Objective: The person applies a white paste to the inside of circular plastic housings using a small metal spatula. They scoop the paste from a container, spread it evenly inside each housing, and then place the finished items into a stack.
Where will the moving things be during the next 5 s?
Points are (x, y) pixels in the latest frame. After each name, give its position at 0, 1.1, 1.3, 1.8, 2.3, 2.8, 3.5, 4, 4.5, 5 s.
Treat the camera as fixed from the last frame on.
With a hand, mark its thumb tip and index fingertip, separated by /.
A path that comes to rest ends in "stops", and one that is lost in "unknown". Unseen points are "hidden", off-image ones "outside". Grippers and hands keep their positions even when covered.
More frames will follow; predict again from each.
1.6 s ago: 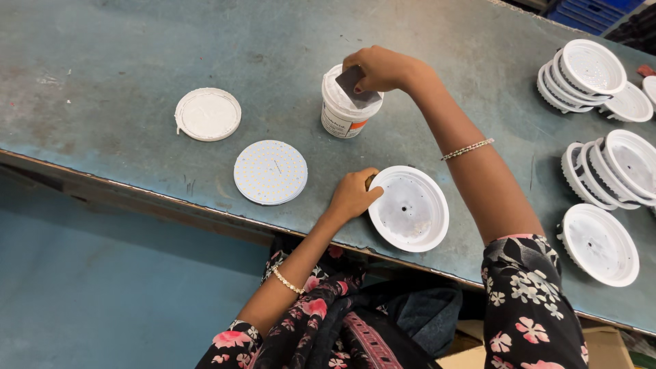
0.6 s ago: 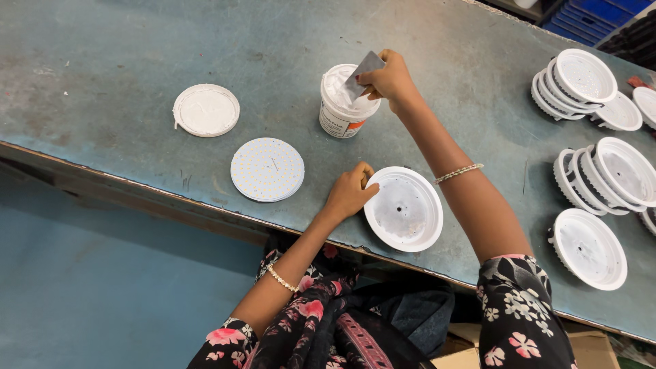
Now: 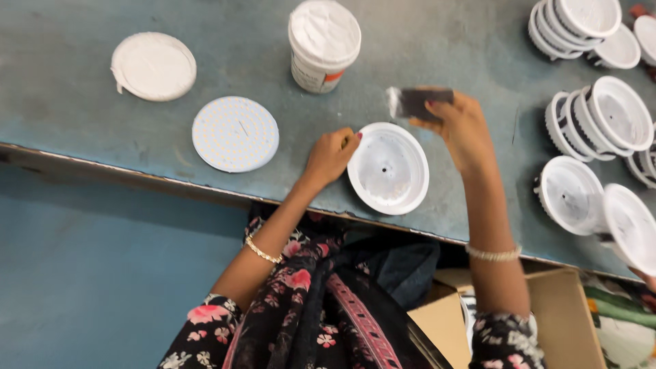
small flat metal spatula: (420, 104) (403, 178) (399, 169) (379, 154) (421, 143) (396, 140) (372, 179) (404, 193) (401, 175) (378, 182)
right hand: (429, 107)/(417, 96) (403, 184)/(397, 175) (394, 177)/(392, 171) (372, 165)/(374, 153) (415, 146)/(417, 143) (393, 143)/(402, 149) (381, 181)/(360, 173) (422, 193)/(399, 191) (409, 180)/(399, 172) (376, 186)/(391, 189)

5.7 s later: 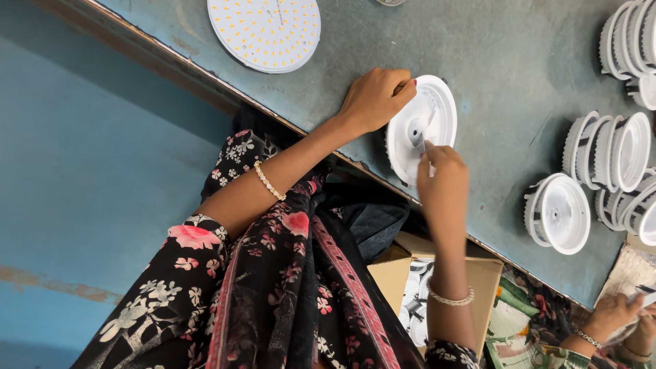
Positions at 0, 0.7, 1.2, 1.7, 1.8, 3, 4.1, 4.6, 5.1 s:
small flat metal spatula: (426, 151) (416, 114) (441, 105) (414, 173) (422, 177) (417, 174) (429, 134) (428, 108) (448, 178)
right hand: (430, 153)/(432, 143) (413, 119)/(421, 117) (435, 111)/(439, 116) (427, 174)/(405, 158) (432, 173)/(412, 161) (424, 177)/(417, 160) (431, 142)/(430, 120) (427, 116)/(426, 105) (445, 177)/(432, 159)

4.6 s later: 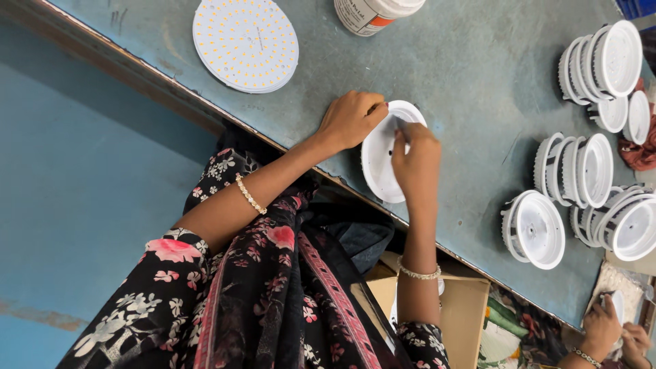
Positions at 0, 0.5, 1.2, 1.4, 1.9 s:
small flat metal spatula: (401, 128) (423, 192) (390, 146) (382, 173) (422, 159)
left hand: (385, 106)/(374, 116) (385, 105)/(374, 116) (384, 100)/(369, 111) (383, 100)/(369, 112) (374, 93)/(360, 105)
right hand: (401, 135)/(399, 125) (420, 191)/(406, 174) (391, 156)/(383, 135) (388, 179)/(373, 159) (422, 166)/(418, 150)

